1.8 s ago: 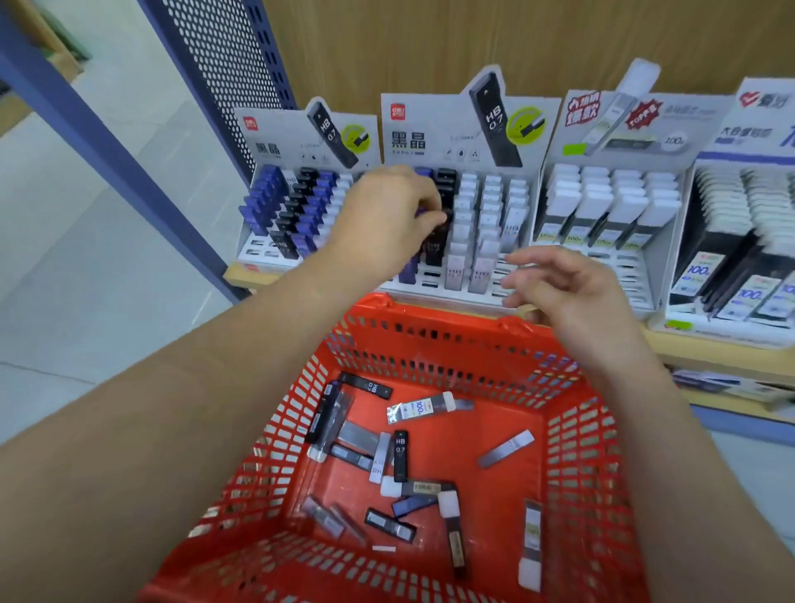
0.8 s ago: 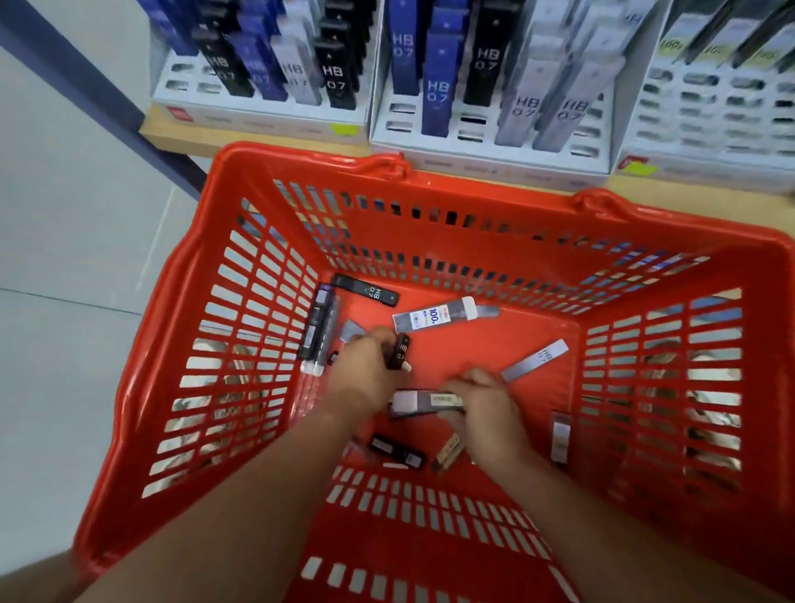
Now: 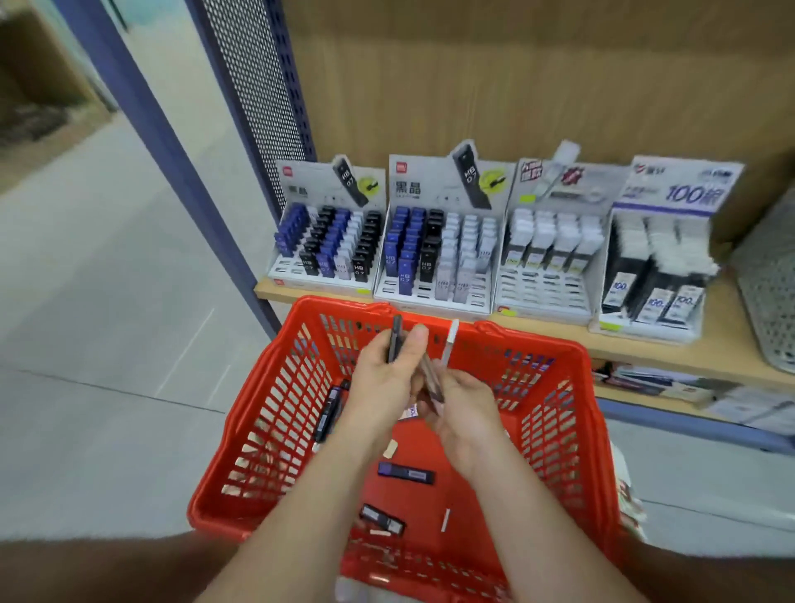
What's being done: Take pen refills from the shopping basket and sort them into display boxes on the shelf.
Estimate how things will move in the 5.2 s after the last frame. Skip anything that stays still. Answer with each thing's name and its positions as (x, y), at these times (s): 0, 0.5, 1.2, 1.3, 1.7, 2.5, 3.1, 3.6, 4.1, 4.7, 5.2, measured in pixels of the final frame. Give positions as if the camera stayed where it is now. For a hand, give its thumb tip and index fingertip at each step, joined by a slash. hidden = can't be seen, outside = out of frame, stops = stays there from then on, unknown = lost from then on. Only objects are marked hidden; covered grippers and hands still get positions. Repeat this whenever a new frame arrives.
white-capped refill case with yellow-green label: (431, 377) (452, 316) (522, 287) (520, 288) (525, 213) (532, 251) (557, 226) (582, 254) stops
white-capped refill case with yellow-green label: (448, 344) (472, 291) (550, 288) (549, 284) (563, 269) (583, 247) (697, 306) (681, 319) (655, 314) (532, 254) (504, 243)
black HB 0.7 refill case: (395, 338) (393, 285) (473, 274) (482, 273) (519, 268) (584, 250) (664, 279) (665, 283) (651, 287) (596, 296) (571, 262)
pale translucent HB 0.7 refill case: hidden hidden hidden hidden (567, 315) (578, 303) (649, 331) (649, 333) (641, 330) (596, 313) (554, 298)
left hand: (426, 326)/(419, 354) (412, 248)/(434, 285) (485, 285)/(488, 251) (498, 295)/(495, 265) (518, 218)/(500, 208) (514, 270)/(513, 275) (553, 207)/(559, 200) (594, 242)/(596, 235) (594, 241)/(593, 242) (570, 234)/(557, 227) (514, 217)/(521, 201)
right hand: (428, 362)/(419, 371) (433, 308)/(432, 325) (489, 285)/(440, 281) (487, 283)/(444, 280) (476, 247)/(474, 257) (530, 249)/(532, 259) (655, 280)/(642, 306) (662, 283)/(626, 304) (625, 287)/(613, 300) (526, 272)/(534, 271) (538, 252)/(531, 257)

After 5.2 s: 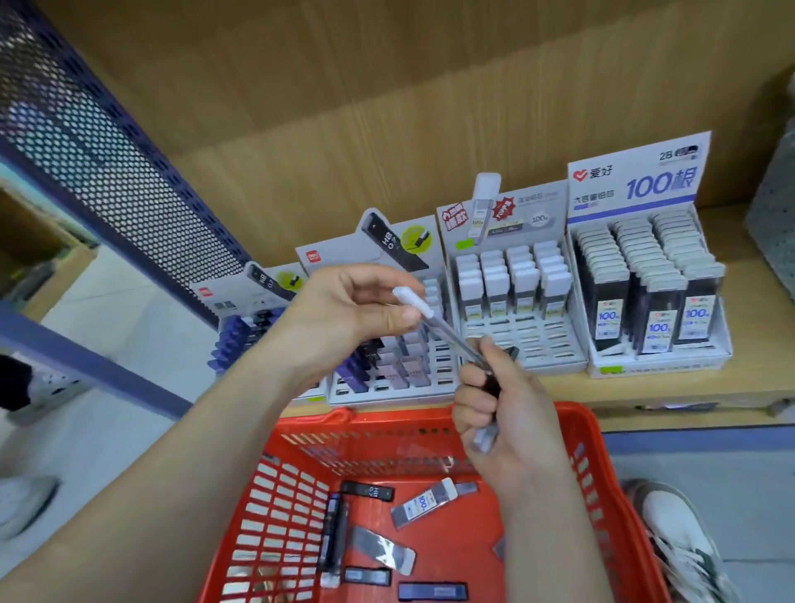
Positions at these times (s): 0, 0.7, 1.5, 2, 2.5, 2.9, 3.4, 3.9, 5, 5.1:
white-capped refill case with yellow-green label: (441, 327) (520, 303) (527, 297) (535, 296) stops
black HB 0.7 refill case: (497, 373) (584, 400) (576, 380) (438, 366) (330, 376) (261, 387) (213, 367) (227, 387) (244, 385) (244, 384)
pale translucent HB 0.7 refill case: (486, 435) (582, 423) (576, 410) (466, 428) (407, 466) (355, 454) (319, 434) (291, 415) (294, 418) (271, 420)
left hand: (421, 318)/(425, 295) (532, 286)/(523, 278) (511, 293)/(532, 260) (445, 374)/(456, 351) (305, 350)/(299, 369) (252, 369)/(241, 374) (190, 355)/(209, 345) (221, 371)/(213, 376) (226, 378)/(221, 387) (227, 375)/(223, 382)
right hand: (479, 334)/(469, 346) (598, 350)/(592, 340) (608, 349)/(580, 321) (463, 337)/(436, 336) (375, 374)/(366, 391) (341, 440)/(345, 394) (299, 422)/(290, 380) (272, 408)/(256, 377) (279, 403)/(269, 390) (269, 405)/(265, 391)

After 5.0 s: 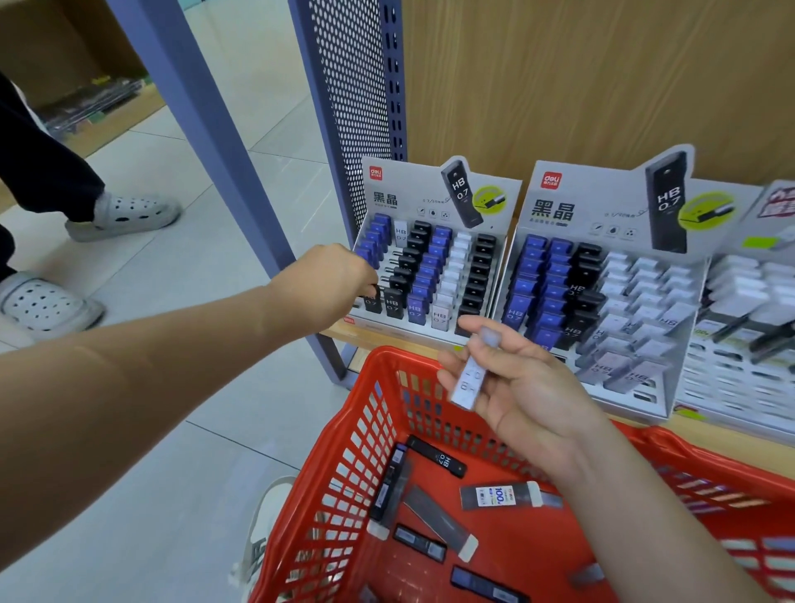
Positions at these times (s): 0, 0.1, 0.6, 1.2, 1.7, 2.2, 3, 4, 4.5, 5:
pale translucent HB 0.7 refill case: (475, 370) (454, 362) (554, 309) (618, 327) (533, 245) (521, 283) (431, 257) (378, 278) (371, 276) (378, 251)
left hand: (360, 283)/(352, 290) (365, 280)/(354, 286) (566, 340)/(564, 323) (608, 304)/(635, 305) (520, 214)/(566, 206) (512, 263)/(538, 257) (420, 231)/(435, 227) (359, 264)/(380, 258) (357, 239)/(374, 245) (372, 263)/(377, 269)
right hand: (461, 344)/(447, 323) (462, 345)/(452, 324) (583, 326)/(574, 319) (729, 411)/(713, 390) (658, 408)/(669, 356) (614, 349)/(620, 311) (560, 348)/(529, 321) (462, 381)/(441, 330) (495, 393)/(466, 355) (458, 398)/(438, 335)

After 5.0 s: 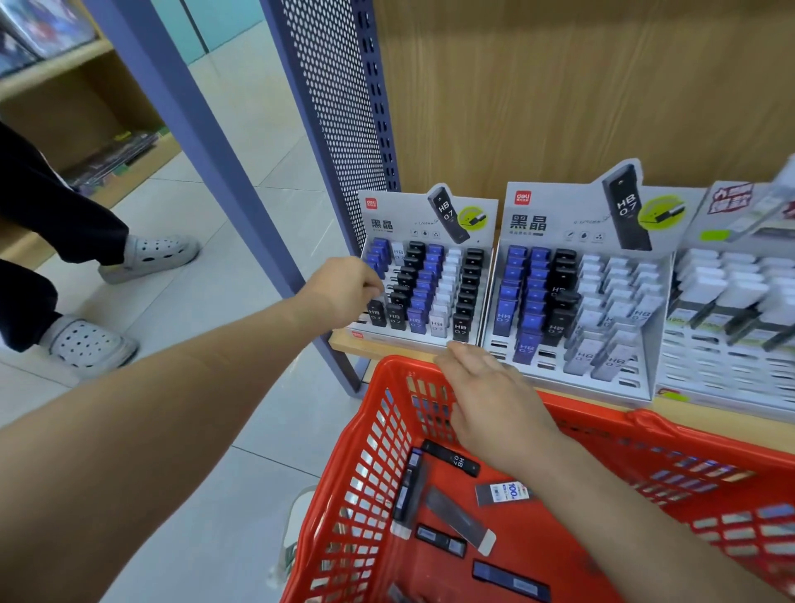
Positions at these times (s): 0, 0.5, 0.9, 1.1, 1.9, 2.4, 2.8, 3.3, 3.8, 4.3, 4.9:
pale translucent HB 0.7 refill case: (377, 271) (381, 248) (393, 254) stops
black HB 0.7 refill case: (441, 541) (441, 541) (441, 541) (441, 541) (441, 541) (460, 531) (478, 522) (502, 509) (555, 492) (740, 581) (628, 514)
pale translucent HB 0.7 refill case: (560, 489) (560, 489) (560, 489) (560, 489) (560, 489) hidden hidden hidden (631, 553) (663, 532) (726, 491)
wide clear 100-lead refill case: (460, 520) (460, 520) (460, 520) (460, 520) (460, 520) (474, 534) (467, 534) (498, 483) (586, 454) (712, 403) (740, 396)
wide clear 100-lead refill case: (507, 492) (507, 492) (507, 492) (507, 492) (507, 492) (506, 489) (535, 493) (525, 479) (626, 462) (776, 418) (781, 385)
left hand: (372, 282)/(378, 287) (357, 225)/(370, 229) (378, 233)/(388, 234) (384, 238)/(394, 240) (430, 280)/(436, 282) (462, 525)/(479, 491) (442, 528)/(460, 506) (499, 505)/(513, 496) (544, 475)/(553, 457) outside/(791, 525) (678, 499)/(679, 484)
right hand: (455, 394)/(434, 340) (437, 382)/(423, 339) (458, 384)/(435, 355) (456, 372)/(429, 344) (515, 425)/(492, 402) (561, 533)/(523, 474) (567, 510)/(554, 477) (504, 494)/(507, 515) (579, 486)/(579, 487) (733, 424)/(666, 395) (722, 424)/(730, 456)

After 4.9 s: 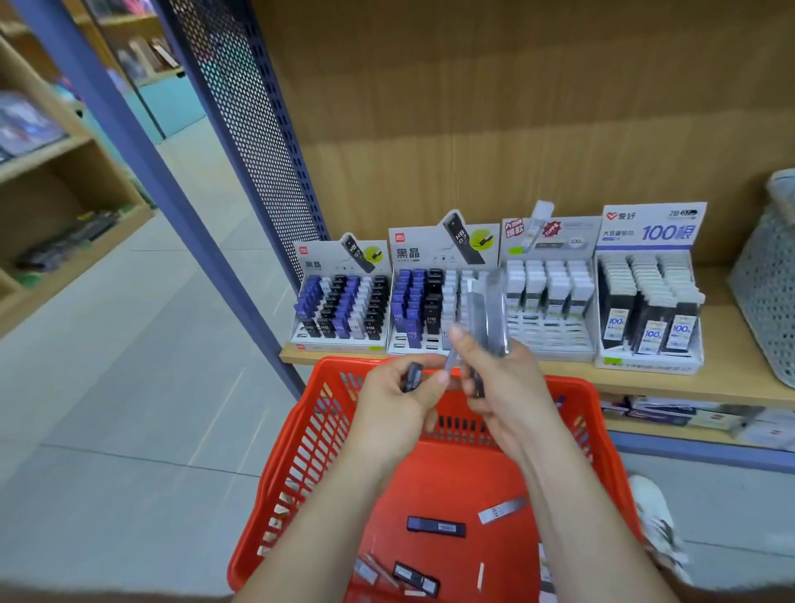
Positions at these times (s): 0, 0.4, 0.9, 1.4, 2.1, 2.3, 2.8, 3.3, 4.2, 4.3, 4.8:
black HB 0.7 refill case: (411, 377) (407, 398) (385, 364) (327, 303) (302, 311) (305, 313) (307, 314) hidden hidden hidden hidden
pale translucent HB 0.7 refill case: (452, 358) (454, 373) (422, 367) (394, 362) (379, 345) (376, 348) (367, 339) (377, 319) (311, 308) (306, 306) (304, 285)
wide clear 100-lead refill case: (477, 323) (496, 327) (422, 353) (377, 295) (375, 313) (366, 319) (373, 312) (390, 298) (410, 307) (397, 312) (378, 318)
wide clear 100-lead refill case: (496, 316) (474, 375) (431, 338) (388, 291) (390, 308) (382, 314) (391, 308) (406, 293) (426, 291) (413, 298) (396, 303)
left hand: (443, 372)/(449, 369) (409, 345)/(439, 353) (386, 321)/(397, 326) (320, 292)/(319, 288) (302, 310)/(307, 304) (306, 312)/(312, 306) (305, 311)/(310, 313) (364, 301)/(368, 295) (301, 280)/(307, 285) (295, 284)/(302, 287) (287, 266)/(297, 266)
right hand: (444, 327)/(459, 345) (454, 340)/(457, 354) (391, 389)/(403, 383) (348, 311)/(354, 315) (360, 325)/(350, 327) (354, 332)/(344, 337) (355, 325)/(348, 335) (374, 299)/(362, 316) (401, 312)/(405, 313) (390, 320)/(388, 316) (374, 319)/(372, 325)

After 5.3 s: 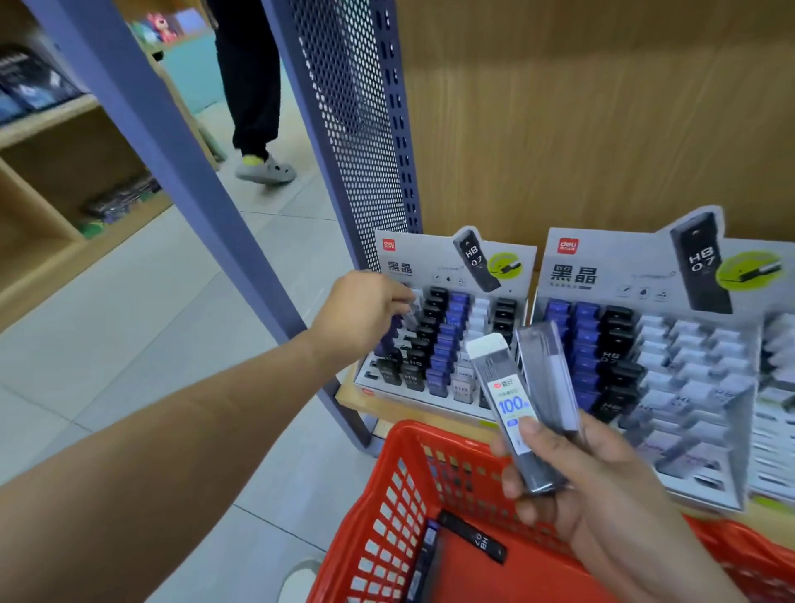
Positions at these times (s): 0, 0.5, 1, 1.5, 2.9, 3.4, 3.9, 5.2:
wide clear 100-lead refill case: (512, 408) (502, 402) (534, 375) outside outside outside hidden outside
wide clear 100-lead refill case: (549, 380) (546, 390) (616, 364) outside outside outside outside outside
left hand: (395, 296)/(402, 299) (398, 302)/(408, 307) (492, 333)/(500, 307) outside outside outside outside outside
right hand: (516, 432)/(493, 418) (510, 428)/(489, 415) (570, 384)/(548, 390) outside outside outside unknown

